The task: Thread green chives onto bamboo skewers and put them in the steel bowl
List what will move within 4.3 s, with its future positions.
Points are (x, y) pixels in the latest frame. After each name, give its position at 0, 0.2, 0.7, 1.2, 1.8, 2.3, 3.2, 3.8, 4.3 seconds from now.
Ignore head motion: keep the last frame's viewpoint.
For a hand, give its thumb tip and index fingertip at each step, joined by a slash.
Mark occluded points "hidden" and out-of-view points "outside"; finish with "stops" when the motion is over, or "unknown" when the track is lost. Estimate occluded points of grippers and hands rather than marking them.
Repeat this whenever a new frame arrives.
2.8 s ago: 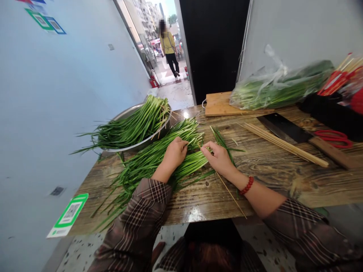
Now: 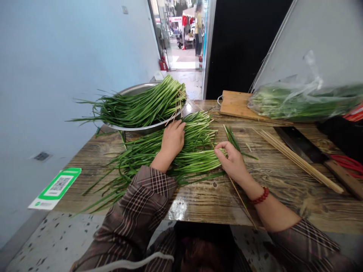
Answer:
left hand: (183, 132)/(188, 125) (184, 133)/(187, 128) (193, 138)/(195, 139) (207, 145)/(210, 144) (206, 146)/(211, 144) (205, 145)/(211, 144) (208, 148)/(213, 149) (194, 139)/(196, 136) (203, 142)/(207, 141)
right hand: (216, 150)/(216, 150) (216, 150)/(216, 150) (216, 150)/(215, 149) (216, 150)/(211, 145) (216, 151)/(211, 145) (216, 151)/(210, 145) (216, 150)/(217, 148) (216, 150)/(215, 147) (215, 150)/(212, 146)

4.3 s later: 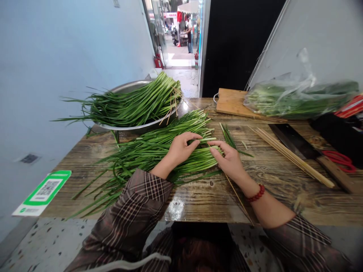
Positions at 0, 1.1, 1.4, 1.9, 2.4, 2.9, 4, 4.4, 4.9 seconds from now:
left hand: (199, 141)/(203, 140) (202, 144)/(206, 143) (201, 143)/(205, 142) (200, 143)/(205, 141) (201, 144)/(206, 142) (203, 148)/(209, 148) (189, 137)/(192, 139) (194, 137)/(200, 133) (198, 142)/(200, 143)

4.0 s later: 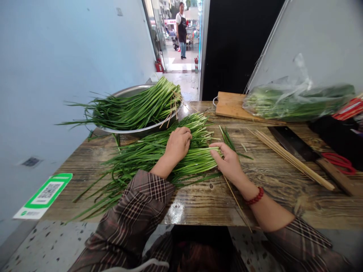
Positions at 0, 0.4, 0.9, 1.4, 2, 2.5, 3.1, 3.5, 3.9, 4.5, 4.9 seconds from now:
left hand: (189, 140)/(192, 141) (194, 140)/(200, 135) (198, 145)/(200, 146) (205, 146)/(206, 149) (200, 143)/(204, 143) (200, 144)/(204, 145) (200, 145)/(204, 145) (201, 145)/(205, 145) (201, 145)/(206, 145) (202, 148)/(207, 149) (189, 137)/(195, 135)
right hand: (212, 151)/(209, 148) (213, 150)/(209, 144) (212, 150)/(209, 145) (212, 152)/(210, 141) (212, 152)/(210, 145) (213, 151)/(209, 147) (212, 152)/(209, 147) (213, 152)/(209, 147) (213, 151)/(209, 147) (212, 152)/(212, 142) (212, 151)/(214, 147)

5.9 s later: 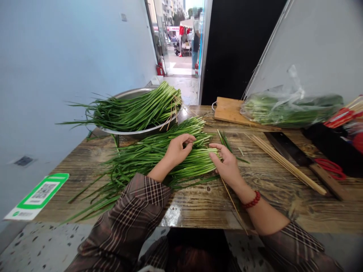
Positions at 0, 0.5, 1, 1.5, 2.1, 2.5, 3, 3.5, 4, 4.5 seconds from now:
bamboo skewer: (227, 190) (227, 190) (226, 191) (227, 190) (227, 191) (227, 191) (229, 190) (249, 162) (308, 187) (292, 182)
row of green chives: (185, 166) (185, 167) (185, 168) (185, 168) (186, 168) (185, 168) (183, 167) (172, 159) (179, 178) (183, 182)
left hand: (191, 144)/(196, 142) (198, 147)/(202, 146) (199, 148)/(205, 147) (199, 148)/(205, 147) (199, 149)/(206, 149) (200, 151)/(207, 152) (208, 154)/(207, 156) (187, 121)/(184, 128) (206, 139)/(200, 146) unknown
right hand: (211, 153)/(210, 147) (211, 154)/(208, 149) (211, 154)/(208, 149) (211, 154)/(207, 149) (210, 154)/(211, 142) (210, 154)/(211, 149) (210, 153)/(210, 147) (222, 144)/(215, 140) (234, 147)/(230, 155) (223, 148)/(229, 166)

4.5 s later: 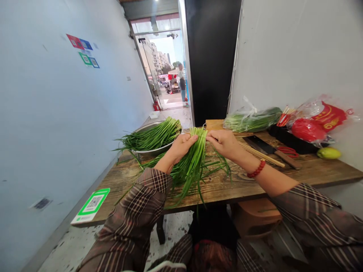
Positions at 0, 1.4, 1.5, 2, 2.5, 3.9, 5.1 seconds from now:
bamboo skewer: (233, 145) (213, 170) (214, 180) (222, 187) (225, 188) (223, 175) (221, 170)
row of green chives: (193, 157) (185, 156) (186, 166) (194, 172) (198, 177) (192, 170) (196, 167)
small bunch of chive leaf scraps: (219, 151) (219, 151) (219, 151) (219, 151) (224, 162) hidden hidden
right hand: (206, 138)/(210, 146) (208, 140)/(206, 144) (208, 150)/(207, 154) (214, 162)/(213, 165) (216, 167)/(214, 168) (207, 154)/(206, 156) (208, 152)/(206, 154)

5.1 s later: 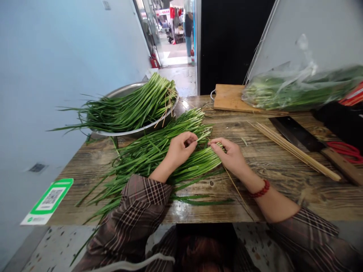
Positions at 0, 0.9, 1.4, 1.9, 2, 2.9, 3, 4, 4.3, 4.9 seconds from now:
left hand: (196, 142)/(197, 142) (201, 143)/(205, 141) (201, 144)/(205, 143) (202, 147)/(207, 146) (205, 150)/(210, 150) (188, 142)/(190, 143) (189, 141)/(191, 142) (197, 144)/(200, 141) stops
right hand: (212, 145)/(209, 146) (211, 148)/(204, 143) (211, 148)/(205, 144) (211, 148)/(210, 137) (211, 148)/(211, 144) (211, 148)/(212, 148) (211, 148)/(212, 148) (211, 148)/(206, 145) stops

